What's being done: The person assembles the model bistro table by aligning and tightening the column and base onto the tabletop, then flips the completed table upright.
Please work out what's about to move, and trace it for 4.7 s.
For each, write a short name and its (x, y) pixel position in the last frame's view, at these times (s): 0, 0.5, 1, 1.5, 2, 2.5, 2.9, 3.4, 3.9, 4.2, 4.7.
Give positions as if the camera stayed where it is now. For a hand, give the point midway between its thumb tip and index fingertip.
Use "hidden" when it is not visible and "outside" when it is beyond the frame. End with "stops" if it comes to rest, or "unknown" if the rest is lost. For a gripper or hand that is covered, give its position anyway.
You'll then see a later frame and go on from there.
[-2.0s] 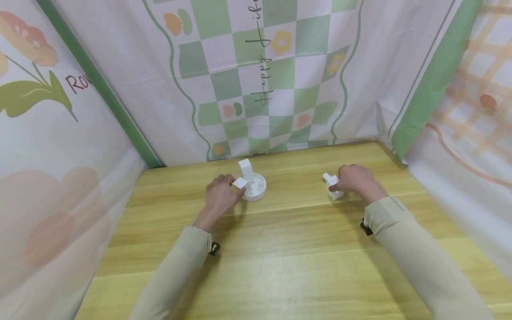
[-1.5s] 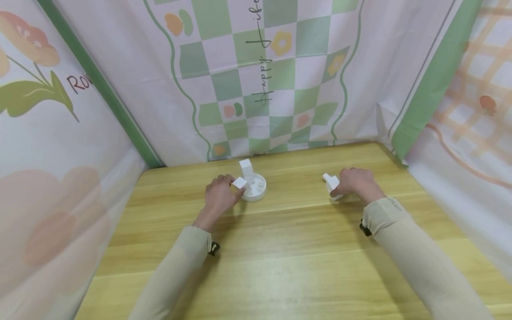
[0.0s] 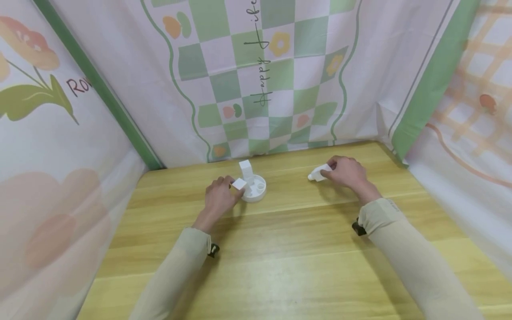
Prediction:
white model table leg: (320, 173) (315, 171) (308, 169) (297, 169) (288, 170) (280, 173) (275, 174) (268, 176) (263, 177) (261, 178) (257, 178)
right hand: (335, 169) (330, 165) (322, 163) (310, 164) (300, 167) (292, 168) (286, 170) (279, 171) (273, 174) (270, 175) (266, 174)

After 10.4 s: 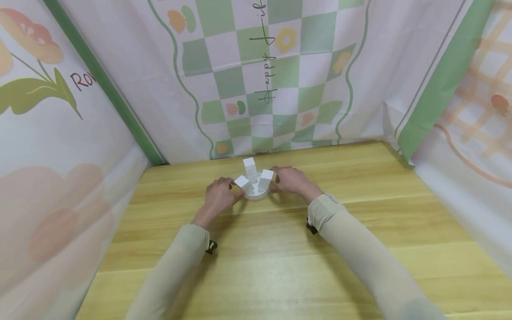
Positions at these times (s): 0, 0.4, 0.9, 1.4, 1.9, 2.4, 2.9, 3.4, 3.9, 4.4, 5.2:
white model table leg: (265, 180) (265, 179) (265, 180) (265, 180) (263, 178) (266, 171) (264, 164) (264, 159) (267, 157) (271, 160) hidden
white round model tabletop with attached legs: (255, 188) (255, 187) (255, 188) (254, 188) (254, 186) (256, 182) (255, 177) (256, 174) stops
left hand: (250, 187) (249, 189) (251, 189) (252, 191) (251, 190) (255, 185) (252, 181) (253, 176) stops
right hand: (280, 180) (282, 184) (280, 188) (279, 190) (277, 186) (278, 182) (277, 176) (279, 170) (283, 169) (283, 167) (284, 175)

